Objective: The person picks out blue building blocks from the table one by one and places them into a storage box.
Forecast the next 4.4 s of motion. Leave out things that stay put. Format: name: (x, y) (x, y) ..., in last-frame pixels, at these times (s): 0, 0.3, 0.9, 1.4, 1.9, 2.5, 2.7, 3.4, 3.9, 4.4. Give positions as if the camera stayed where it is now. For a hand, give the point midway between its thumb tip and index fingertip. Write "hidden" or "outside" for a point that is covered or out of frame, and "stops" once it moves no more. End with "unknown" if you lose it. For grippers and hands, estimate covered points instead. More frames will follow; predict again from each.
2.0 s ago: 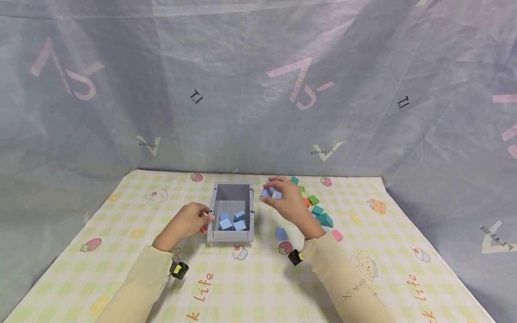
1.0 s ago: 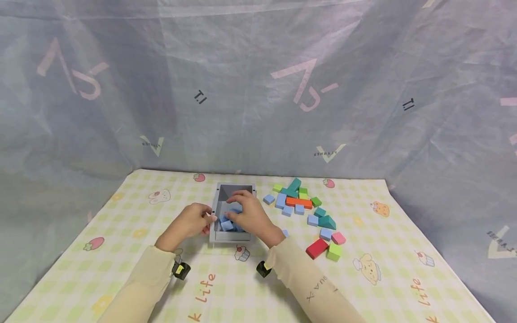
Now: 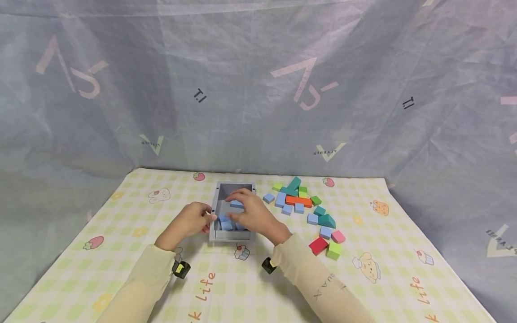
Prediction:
right hand: (226, 209) (239, 208) (289, 206) (306, 213) (307, 219) (310, 223) (309, 224) (308, 225) (307, 225) (310, 214)

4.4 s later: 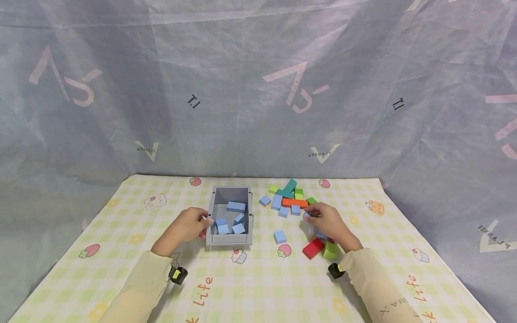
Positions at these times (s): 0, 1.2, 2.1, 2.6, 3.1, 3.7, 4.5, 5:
small light blue block: (309, 215) (247, 207) (232, 214) stops
right hand: (306, 215) (243, 207) (228, 217) (228, 216) (243, 212) (292, 211) (314, 231) (315, 232)

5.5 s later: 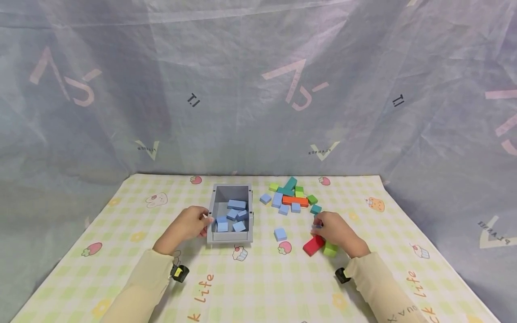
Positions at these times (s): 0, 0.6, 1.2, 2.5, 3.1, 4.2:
small light blue block: (317, 225) (305, 224) (282, 202) (229, 224) stops
right hand: (313, 230) (300, 228) (276, 203) (239, 218) (269, 214) (276, 237)

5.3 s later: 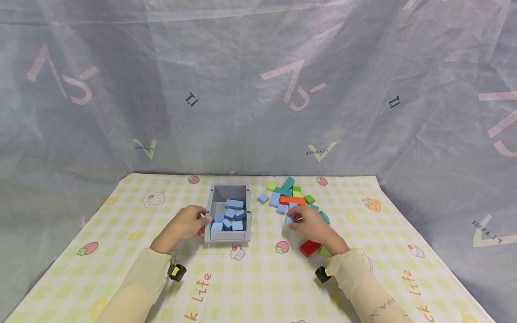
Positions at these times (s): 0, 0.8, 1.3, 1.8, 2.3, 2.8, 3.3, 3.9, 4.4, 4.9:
small light blue block: (291, 218) (271, 202) (244, 211) (220, 208) stops
right hand: (287, 222) (268, 203) (241, 212) (240, 217) (240, 217) (259, 201) (288, 192) (287, 207) (292, 210) (292, 211)

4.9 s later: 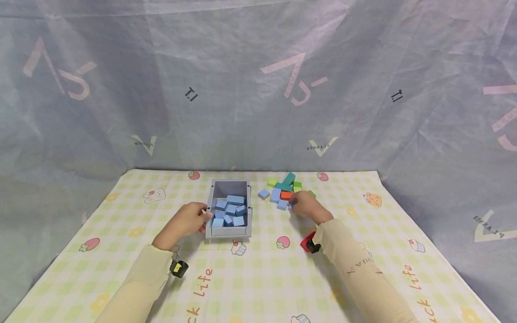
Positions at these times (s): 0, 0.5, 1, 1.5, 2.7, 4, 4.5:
small light blue block: (292, 203) (295, 191) (259, 191) (232, 204) (235, 213) stops
small light blue block: (282, 205) (282, 205) (282, 205) (282, 205) hidden (280, 203) (286, 194)
right hand: (292, 207) (293, 193) (255, 191) (227, 205) (259, 187) (278, 204) (284, 197)

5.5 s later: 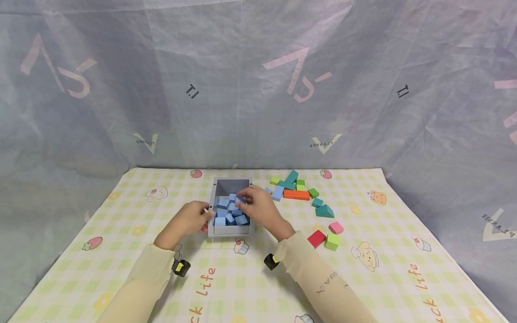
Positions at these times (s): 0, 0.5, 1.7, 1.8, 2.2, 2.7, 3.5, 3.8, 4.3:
small light blue block: (241, 199) (240, 201) (230, 200) stops
long light blue block: (278, 193) (278, 193) (278, 193) (277, 191) (277, 191) (277, 191) (286, 192) (283, 181) (254, 181)
right hand: (237, 200) (236, 203) (274, 186) (275, 190) (274, 194) (274, 195) (282, 192) (279, 181) (249, 182)

